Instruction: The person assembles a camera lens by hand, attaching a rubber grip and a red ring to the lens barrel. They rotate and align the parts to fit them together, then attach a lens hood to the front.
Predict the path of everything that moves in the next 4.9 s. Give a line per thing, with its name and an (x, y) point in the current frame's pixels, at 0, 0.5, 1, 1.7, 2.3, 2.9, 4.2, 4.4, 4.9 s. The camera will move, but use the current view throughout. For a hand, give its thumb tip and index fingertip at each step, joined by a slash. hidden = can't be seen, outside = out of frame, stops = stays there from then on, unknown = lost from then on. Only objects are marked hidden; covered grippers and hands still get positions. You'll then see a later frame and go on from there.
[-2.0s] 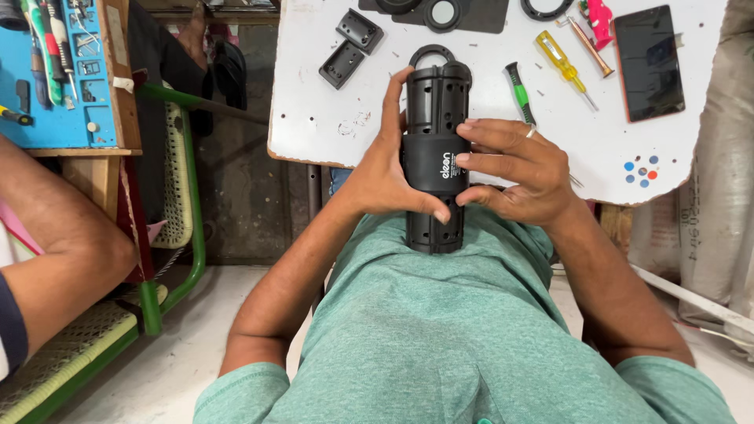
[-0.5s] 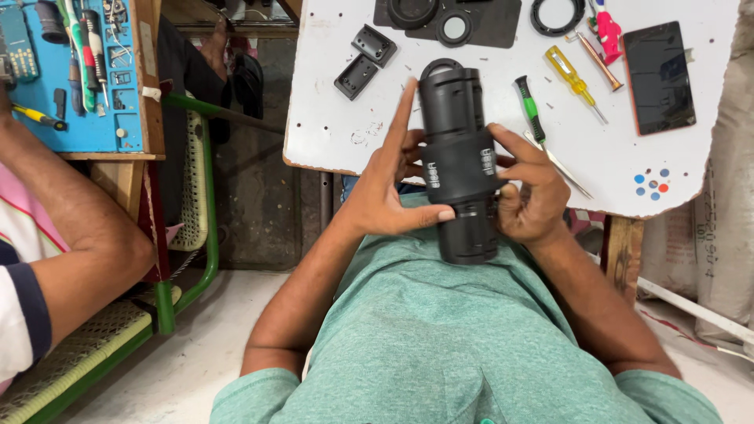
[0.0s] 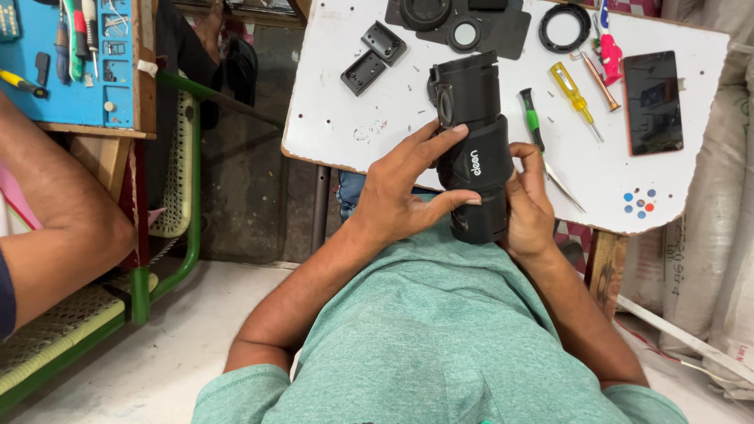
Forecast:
black lens barrel with rubber grip and red panel: (474, 151) (472, 148) (461, 138) (438, 143) (439, 150) (447, 134) (452, 128) (454, 123) (451, 81)
left hand: (478, 207)/(460, 127) (471, 185)/(446, 147) (459, 157)/(438, 148) (427, 86)/(405, 96) (417, 30)/(398, 34) (431, 163)/(386, 139) (450, 152)/(409, 137) (454, 156)/(426, 140) outside/(403, 28)
right hand: (511, 165)/(502, 149) (457, 206)/(510, 150) (446, 202)/(496, 126) (431, 196)/(470, 121) (441, 203)/(470, 127) (445, 181)/(510, 142) (454, 178)/(504, 119) (453, 179)/(505, 119) (430, 155)/(472, 121)

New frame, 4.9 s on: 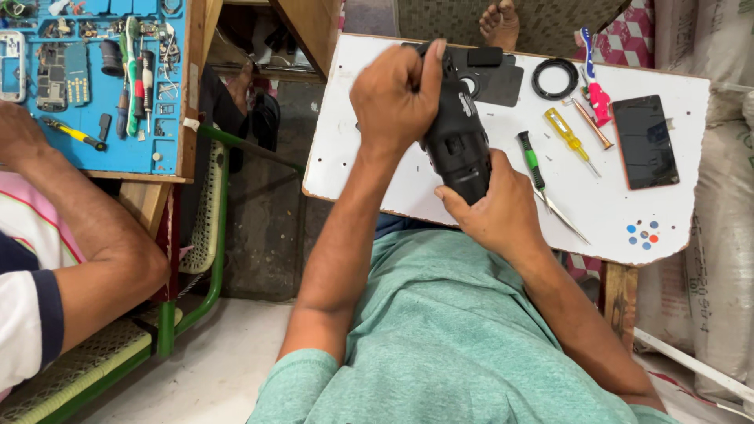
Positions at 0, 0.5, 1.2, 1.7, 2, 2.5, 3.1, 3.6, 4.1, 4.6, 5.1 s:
black lens barrel with rubber grip and red panel: (455, 127) (444, 144) (474, 152) (465, 143) (456, 150) (453, 165) (485, 187) (408, 192) (332, 169) (324, 167) (314, 166)
small black rounded pad: (484, 57) (484, 57) (484, 57) (484, 57) (484, 57) (484, 57) (506, 67) (500, 76) (498, 73) (471, 68) (474, 76)
left hand: (441, 44)/(410, 85) (431, 26)/(394, 62) (411, 118)/(375, 79) (483, 160)/(485, 147) (471, 168)/(465, 141) (464, 183)/(454, 148) (495, 211)/(483, 163) (415, 215)/(419, 178) (345, 171)/(341, 141) (327, 160)/(331, 143) (315, 161)/(318, 140)
right hand: (439, 193)/(477, 161) (447, 198)/(458, 185) (524, 189)/(455, 188) (475, 220)/(488, 174) (586, 153)/(616, 134) (496, 42)/(508, 23) (509, 76)/(527, 67) (496, 94)/(523, 82) (486, 87)/(513, 72) (465, 86)/(487, 69) (464, 102)/(486, 66)

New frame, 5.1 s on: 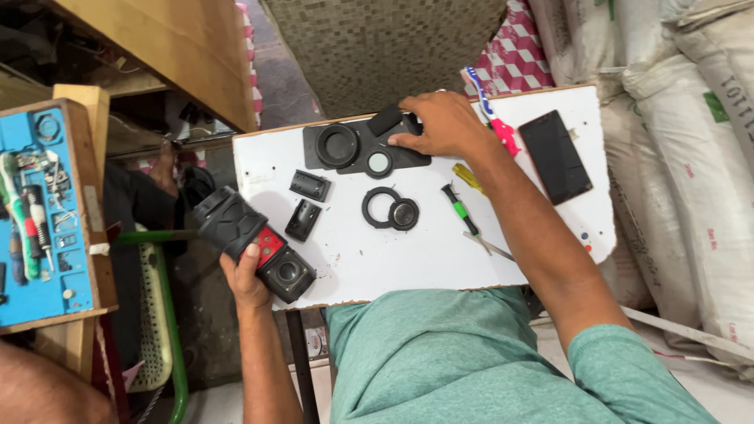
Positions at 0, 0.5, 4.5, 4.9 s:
black lens barrel with rubber grip and red panel: (254, 244) (233, 248) (254, 247) (244, 243)
left hand: (253, 240)/(252, 215) (227, 250)/(224, 217) (252, 250)/(255, 229) (243, 248)/(247, 223)
right hand: (385, 143)/(396, 106) (425, 120)/(441, 81) unknown

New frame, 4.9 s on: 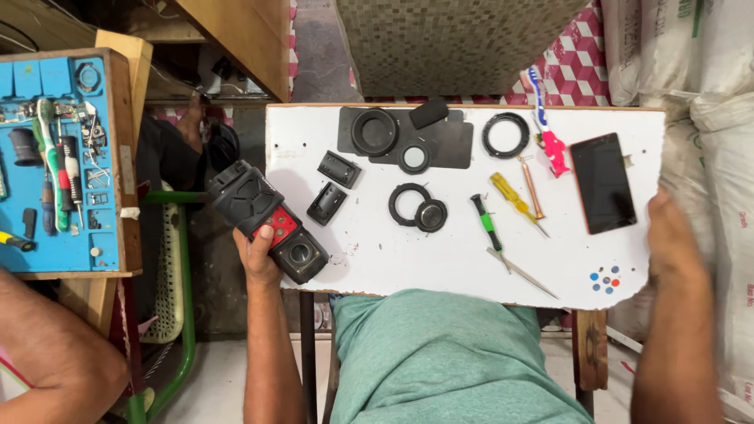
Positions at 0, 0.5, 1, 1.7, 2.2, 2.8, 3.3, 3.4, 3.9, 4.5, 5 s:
black lens barrel with rubber grip and red panel: (267, 221) (263, 211) (264, 213) (276, 209) (272, 231) (275, 224) (328, 246) (383, 235) (426, 237) (456, 260) (463, 265)
white work board: (462, 203) (460, 205) (460, 208) (466, 208) (473, 196) (471, 184) (475, 191) stops
left hand: (266, 227)/(272, 200) (261, 212)/(264, 185) (263, 211)/(265, 185) (276, 206)/(280, 186) (274, 238)/(278, 210) (278, 236)/(278, 212) (333, 281)/(348, 215) (386, 266)/(395, 217) (443, 257)/(424, 212) (477, 304)/(424, 205) (482, 318)/(427, 208)
right hand: (664, 177)/(645, 153) (629, 214)/(624, 172) (625, 218)/(623, 178) (656, 222)/(627, 178) (692, 197)/(679, 145) (680, 178)/(680, 149) (563, 232)/(582, 208) (507, 269)/(511, 225) (457, 286)/(464, 230) (480, 301)/(502, 196) (473, 261)/(506, 204)

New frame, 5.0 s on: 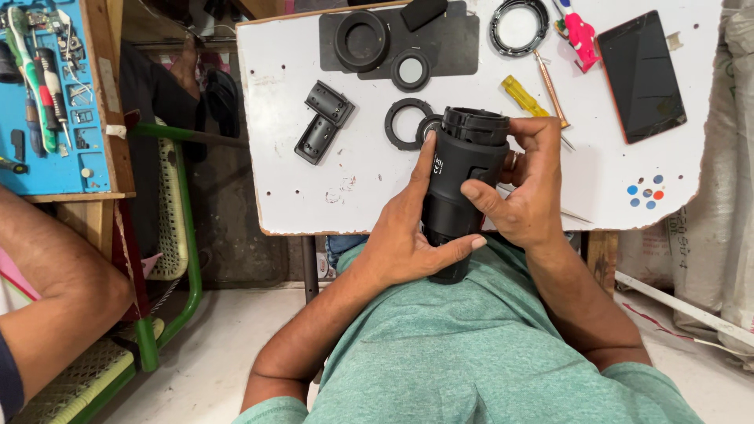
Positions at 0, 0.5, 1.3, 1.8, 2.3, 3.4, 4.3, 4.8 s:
black lens barrel with rubber grip and red panel: (462, 191) (450, 190) (448, 192) (450, 193) (448, 198) (439, 206) (444, 215) (455, 215)
left hand: (479, 243)/(425, 128) (473, 234)/(413, 130) (468, 238)/(413, 137) (467, 239)/(419, 138) (446, 248)/(433, 138) (433, 257)/(470, 208) (441, 252)/(459, 189) (441, 236)/(461, 170)
right hand: (473, 185)/(510, 128) (456, 198)/(507, 144) (484, 163)/(493, 165) (488, 147)/(500, 146) (487, 171)/(499, 159) (474, 220)/(476, 160) (471, 168)/(490, 151) (508, 164)/(520, 161)

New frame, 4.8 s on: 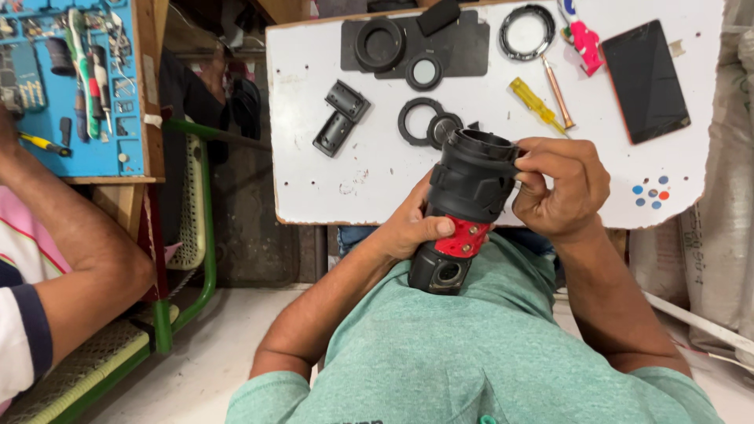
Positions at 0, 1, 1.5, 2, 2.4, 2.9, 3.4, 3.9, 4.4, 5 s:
black lens barrel with rubber grip and red panel: (464, 210) (486, 200) (476, 203) (492, 202) (540, 203) (546, 197) (538, 193) (478, 192) (439, 186) (476, 195)
left hand: (450, 227)/(472, 169) (466, 188)/(481, 153) (477, 203)/(465, 126) (462, 211)/(456, 134) (524, 286)/(499, 166) (542, 280)/(496, 160) (532, 271)/(482, 159) (435, 225)/(482, 187) (386, 194)/(479, 198) (463, 249)/(484, 189)
right hand: (517, 160)/(529, 158) (536, 154)/(549, 149) (523, 155)/(537, 151) (565, 154)/(559, 147) (577, 174)/(539, 142) (575, 168)/(541, 135) (614, 157)/(583, 130) (538, 165)/(551, 139) (487, 171)/(509, 129) (508, 192)/(537, 116)

